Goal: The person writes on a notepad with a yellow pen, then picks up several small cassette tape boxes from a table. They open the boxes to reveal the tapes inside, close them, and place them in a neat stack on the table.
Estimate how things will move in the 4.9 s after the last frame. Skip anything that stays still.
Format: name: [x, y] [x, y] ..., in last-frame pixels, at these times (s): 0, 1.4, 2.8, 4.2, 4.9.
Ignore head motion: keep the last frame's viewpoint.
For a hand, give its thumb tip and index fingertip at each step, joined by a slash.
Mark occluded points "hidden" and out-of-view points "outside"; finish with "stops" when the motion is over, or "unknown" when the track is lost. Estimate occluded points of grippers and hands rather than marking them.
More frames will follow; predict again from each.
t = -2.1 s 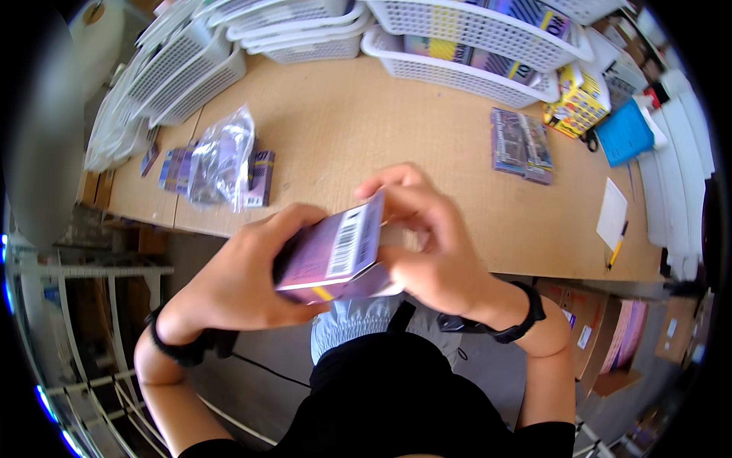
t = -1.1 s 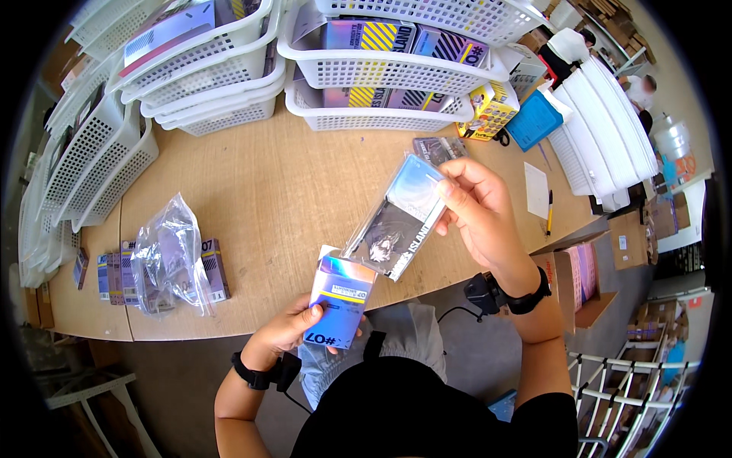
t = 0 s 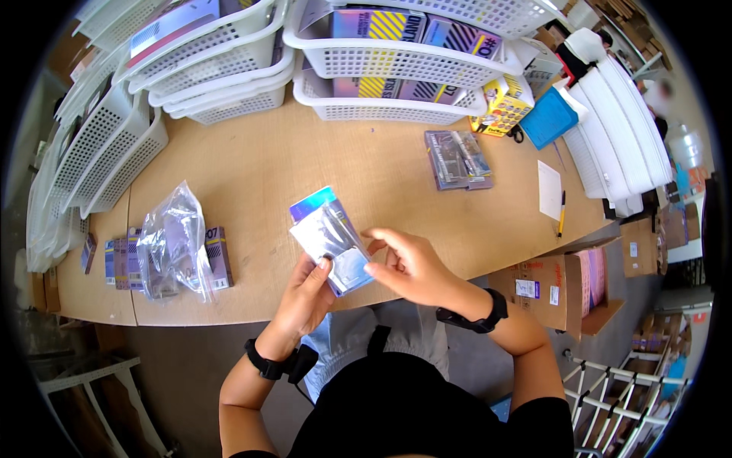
purple #07 box: [325, 231] [406, 169] [416, 164] stops
plastic-wrapped character card: [334, 247] [405, 174] [419, 163] stops
left hand: [326, 259]/[336, 235] [228, 289]/[226, 264] [222, 309]/[220, 290] [222, 303]/[218, 285] [230, 290]/[208, 267]
right hand: [367, 268]/[366, 240] [421, 188]/[424, 170] [430, 193]/[434, 161] [456, 176]/[465, 154] [470, 224]/[469, 197]

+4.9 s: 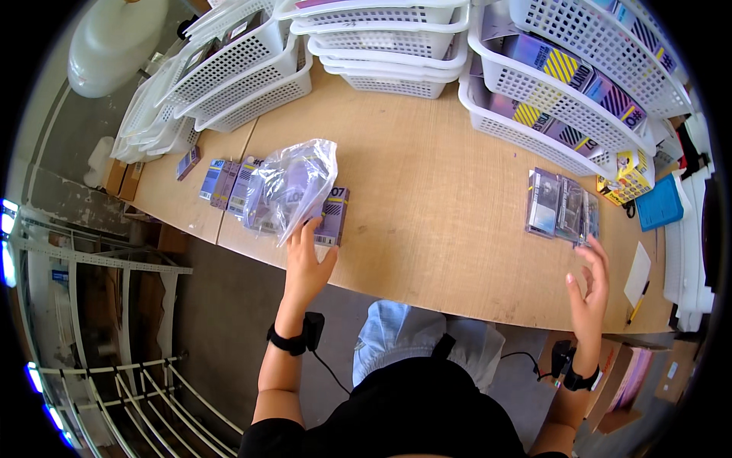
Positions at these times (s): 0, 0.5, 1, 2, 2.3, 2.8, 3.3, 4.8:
purple #07 box: hidden [319, 218] [393, 256] [419, 300] [419, 292] [420, 282] [424, 293] [419, 290]
left hand: [333, 249]/[320, 220] [324, 231]/[303, 205] [356, 281]/[347, 242] [419, 323]/[427, 283] [412, 312]/[422, 273] [405, 295]/[408, 261] [409, 305]/[415, 268] [394, 270]/[434, 286]
right hand: [570, 277]/[579, 252] [548, 289]/[554, 264] [488, 290]/[491, 261] [437, 310]/[436, 300] [443, 310]/[434, 295] [451, 302]/[440, 286] [452, 312]/[440, 295] [472, 313]/[475, 316]

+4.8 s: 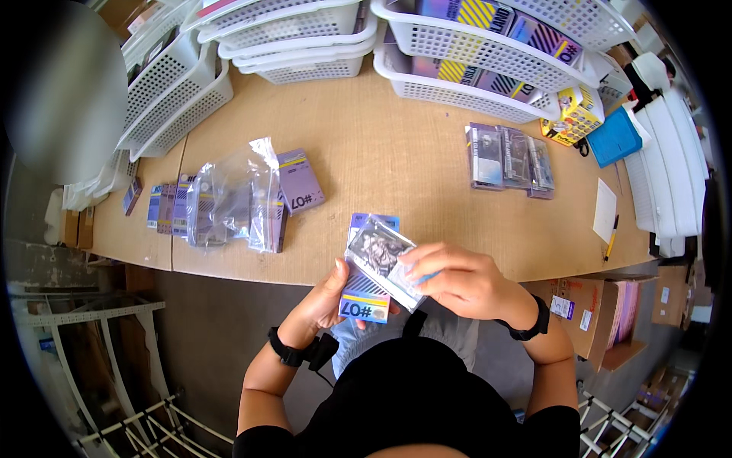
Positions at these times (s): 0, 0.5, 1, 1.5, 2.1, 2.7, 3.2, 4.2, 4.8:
purple #07 box: [368, 273] [369, 252] [368, 234] [381, 236] [428, 167] [434, 166] [450, 155] stops
plastic-wrapped character card: [388, 261] [384, 263] [386, 239] [388, 250] [429, 164] [436, 162] [453, 151] stops
purple #07 box: [299, 181] [299, 181] [299, 181] [299, 181] [299, 181] [299, 181] [299, 181] [297, 192] [410, 269]
left hand: [336, 257]/[386, 264] [365, 266]/[371, 244] [351, 251]/[372, 229] [376, 268]/[379, 235] [344, 271]/[349, 250] [314, 268]/[316, 246] [285, 261]/[285, 242] [287, 233]/[287, 207] [371, 314]/[378, 259]
right hand: [427, 284]/[429, 287] [418, 275]/[418, 272] [407, 251]/[414, 248] [395, 260]/[408, 222] [430, 168]/[449, 139] [439, 204]/[422, 185] [451, 192]/[436, 165] [477, 278]/[474, 249] [411, 283]/[410, 259]

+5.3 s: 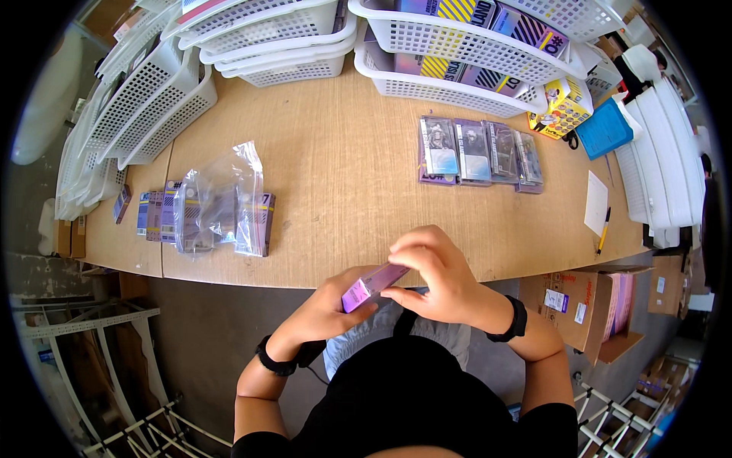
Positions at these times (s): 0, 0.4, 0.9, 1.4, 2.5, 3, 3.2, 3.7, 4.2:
purple #07 box: [375, 286] [375, 289] [374, 291] [358, 289] [381, 293] [378, 292] [372, 295] [373, 302] [365, 310]
left hand: [373, 313]/[385, 276] [374, 311]/[382, 287] [377, 311]/[380, 293] [361, 304]/[367, 284] [375, 313]/[383, 286] [380, 311]/[392, 282] [377, 314]/[392, 276] [373, 315]/[393, 280] [362, 322]/[384, 288]
right hand: [385, 287]/[392, 259] [382, 291]/[390, 271] [380, 291]/[391, 276] [366, 288]/[368, 274] [392, 294]/[402, 280] [396, 290]/[405, 274] [395, 292]/[404, 278] [395, 296]/[404, 285] [392, 312]/[370, 290]

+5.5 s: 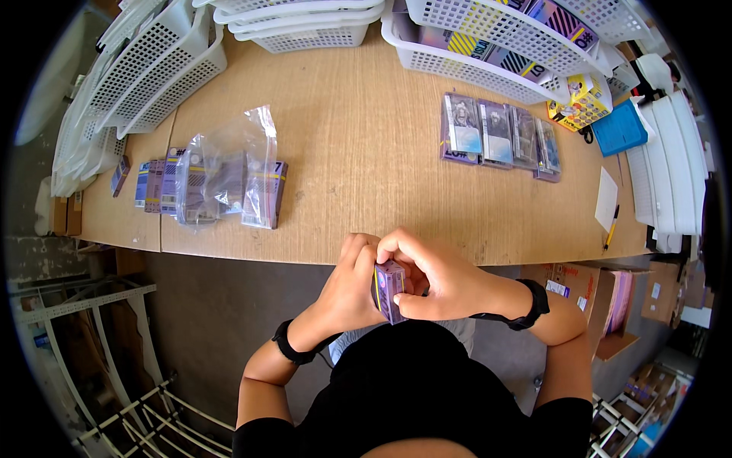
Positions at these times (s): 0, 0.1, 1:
right hand: [401, 301]/[387, 263] [400, 302]/[386, 266] [399, 284]/[390, 264]

